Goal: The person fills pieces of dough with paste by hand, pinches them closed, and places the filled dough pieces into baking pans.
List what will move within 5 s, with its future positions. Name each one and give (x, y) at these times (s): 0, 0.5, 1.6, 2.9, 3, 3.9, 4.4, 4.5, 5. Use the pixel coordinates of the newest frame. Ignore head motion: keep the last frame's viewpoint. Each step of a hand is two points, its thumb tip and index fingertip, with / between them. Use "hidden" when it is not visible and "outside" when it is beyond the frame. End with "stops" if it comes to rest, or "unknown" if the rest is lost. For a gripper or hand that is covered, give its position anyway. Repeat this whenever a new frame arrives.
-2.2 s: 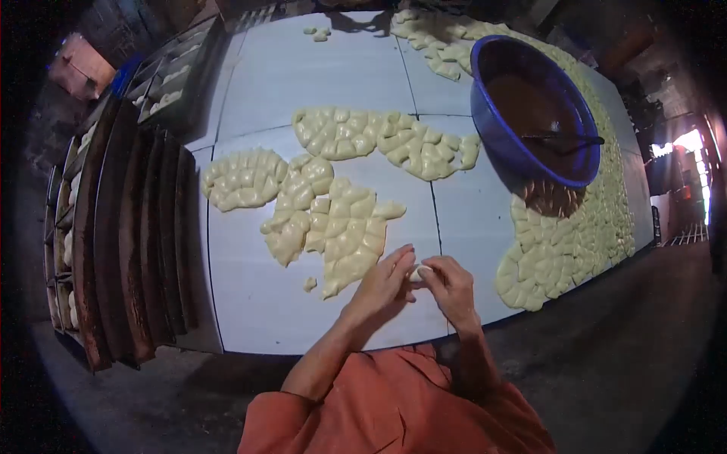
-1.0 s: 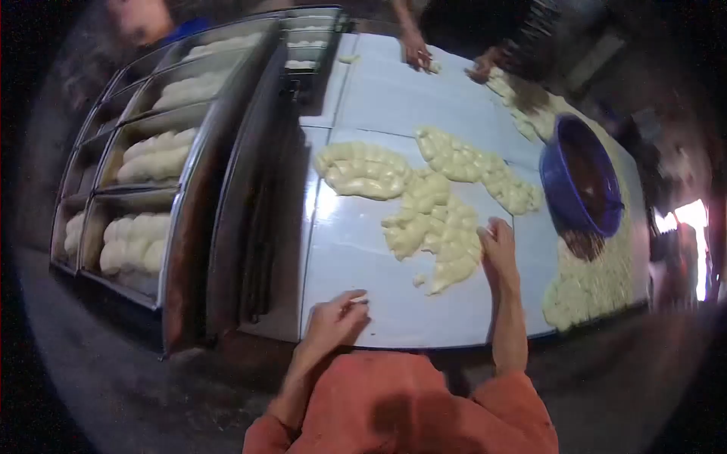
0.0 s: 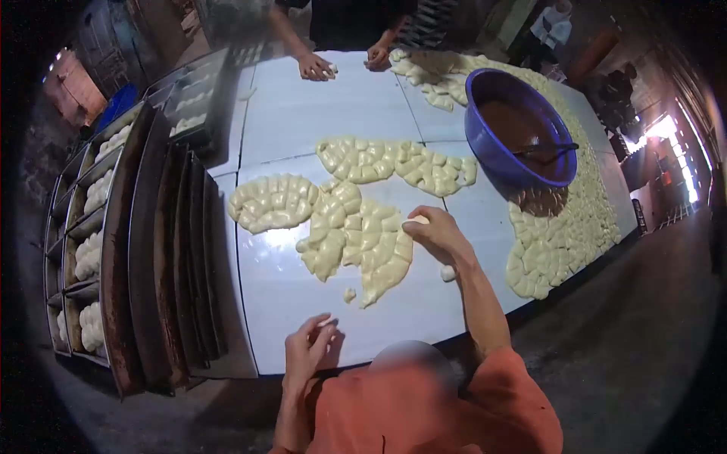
pale dough piece: (418, 222) (419, 218) (436, 218) (435, 228) (438, 225) (441, 240) (417, 246) (414, 244) (405, 262)
left hand: (330, 323)/(327, 313) (405, 234)/(398, 211) (408, 218)/(403, 210) (409, 221)/(411, 204) (412, 225)/(414, 203) (441, 252)/(432, 231) (411, 248)/(407, 243) (408, 245)/(405, 244) (427, 266)/(412, 225)
right hand: (411, 218)/(413, 217) (412, 218)/(412, 214) (428, 219)/(432, 217) (435, 228)/(436, 224) (436, 226)/(436, 221) (443, 238)/(438, 229) (416, 245)/(415, 238) (415, 243)/(416, 234) (412, 258)/(411, 245)

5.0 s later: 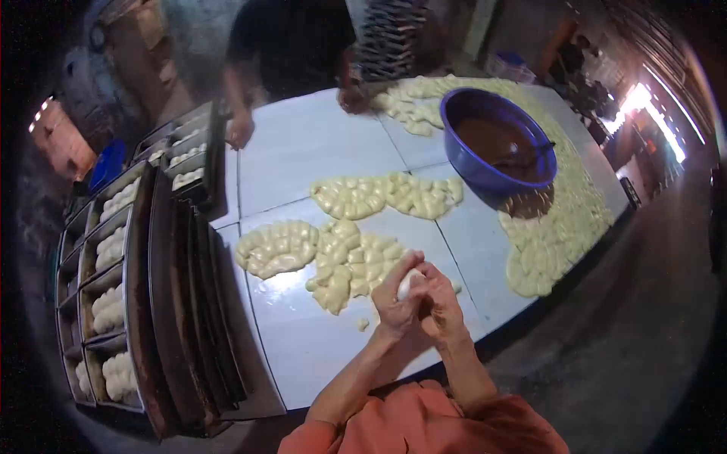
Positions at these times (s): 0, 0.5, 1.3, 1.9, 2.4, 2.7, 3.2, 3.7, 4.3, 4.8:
pale dough piece: (409, 284) (513, 170) (518, 163) (459, 227) (448, 239) (452, 238) (449, 258) (454, 281) (444, 290) (444, 290)
pale dough piece: hidden hidden hidden hidden hidden hidden hidden (389, 240) (400, 240) (391, 225)
left hand: (429, 284)/(410, 250) (451, 268)/(445, 258) (493, 230)/(487, 226) (455, 225)/(451, 224) (445, 222)/(440, 222) (451, 236)/(447, 227) (443, 247)/(444, 246) (458, 286)/(446, 254) (418, 284)/(395, 267) (372, 249)/(359, 241)
right hand: (414, 279)/(412, 268) (520, 157)/(518, 154) (517, 147)/(514, 149) (468, 237)/(465, 213) (460, 235)/(448, 226) (458, 232)/(458, 221) (458, 252)/(454, 241) (455, 268)/(451, 267) (404, 237)/(403, 232) (391, 219)/(385, 216)

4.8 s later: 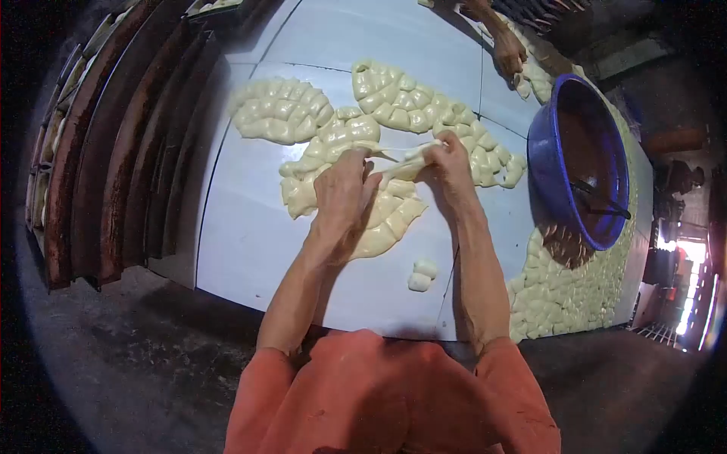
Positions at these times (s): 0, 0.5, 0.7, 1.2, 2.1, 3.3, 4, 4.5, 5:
pale dough piece: (418, 159) (419, 171) (461, 159) (556, 163) (482, 219) (484, 247) (555, 245) (562, 195) (589, 208)
left hand: (377, 172)/(368, 153) (396, 177)/(393, 165) (387, 171)/(381, 169) (391, 175)/(389, 157) (487, 238)/(482, 195) (476, 247)/(470, 237) (527, 270)/(517, 207) (494, 248)/(489, 231) (536, 235)/(533, 225)
right hand: (423, 152)/(419, 143) (413, 175)/(419, 169) (463, 148)/(466, 139) (583, 159)/(571, 139) (498, 215)/(491, 197) (482, 245)/(484, 235) (574, 229)/(571, 219) (556, 201)/(553, 198) (598, 188)/(593, 185)

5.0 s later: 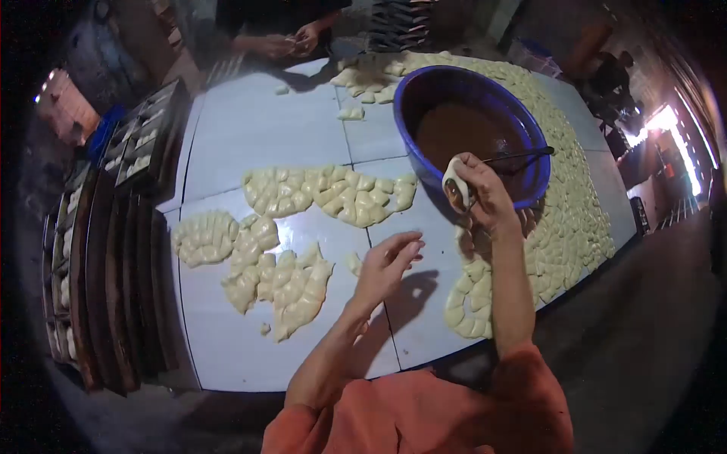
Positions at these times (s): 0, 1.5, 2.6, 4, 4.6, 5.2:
pale dough piece: (456, 185) (366, 272) (374, 321) hidden (374, 322) (374, 322)
small dough piece: (353, 263) (353, 263) (353, 263) (361, 291) (462, 162) (462, 170)
left hand: (415, 242)/(418, 233) (360, 266)/(366, 256) (356, 334)/(348, 301) (366, 298)/(345, 258) (352, 277)/(349, 263) (371, 271)/(372, 258)
right hand: (457, 160)/(454, 161) (367, 262)/(372, 256) (379, 320)/(380, 301) (353, 292)/(352, 281) (462, 151)/(460, 150) (455, 153)/(453, 156)

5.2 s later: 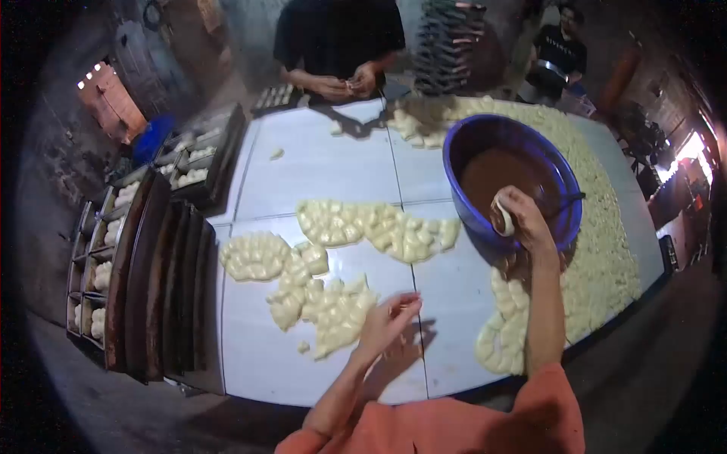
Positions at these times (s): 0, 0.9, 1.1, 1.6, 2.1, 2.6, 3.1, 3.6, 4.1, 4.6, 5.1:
small dough piece: (502, 216) (394, 285) (397, 282) (406, 293) (405, 310) (412, 337) stops
soft dough piece: hidden hidden hidden hidden hidden (366, 300) (366, 300) (366, 282) (355, 285) (376, 293) (382, 291)
left hand: (416, 302)/(416, 291) (386, 287)/(388, 280) (392, 283)/(391, 275) (397, 293)/(400, 283) (400, 305)/(402, 302) (395, 359)/(396, 327) (396, 362)/(385, 328) (342, 288)/(339, 278) (341, 289)/(338, 281) (361, 296)/(351, 277) (367, 295)/(365, 294)
right hand: (497, 199)/(495, 202) (397, 295)/(399, 279) (396, 292)/(397, 284) (408, 293)/(409, 282) (404, 305)/(410, 295) (415, 344)/(413, 329) (395, 318)/(401, 301) (368, 268)/(364, 266) (354, 280)/(358, 276) (379, 292)/(375, 281) (372, 292)/(370, 290)

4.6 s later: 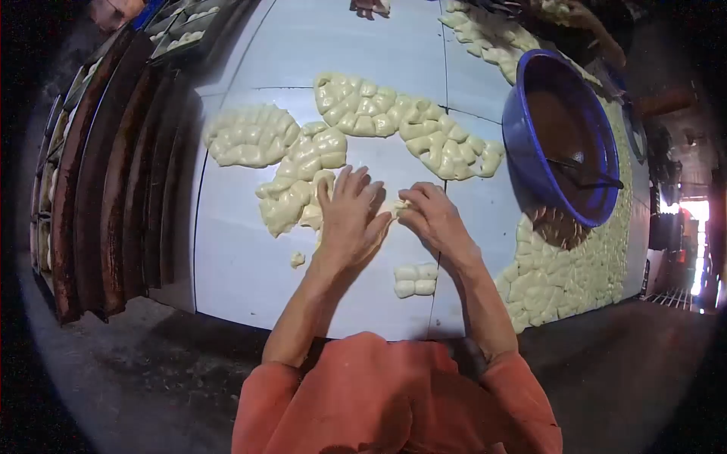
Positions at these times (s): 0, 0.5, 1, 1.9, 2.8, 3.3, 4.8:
soft dough piece: (400, 207) (408, 206) (465, 233) (471, 238) (539, 173) (567, 166) (458, 227)
left hand: (385, 208)/(378, 181) (395, 209)/(391, 207) (393, 210)/(395, 201) (495, 245)/(481, 188) (474, 252)/(470, 229) (499, 237)/(495, 217) (462, 220)/(468, 210)
right hand: (409, 207)/(407, 193) (401, 206)/(398, 202) (471, 225)/(471, 220) (480, 245)/(482, 223) (544, 178)/(541, 177) (576, 149)/(569, 149) (472, 221)/(480, 215)

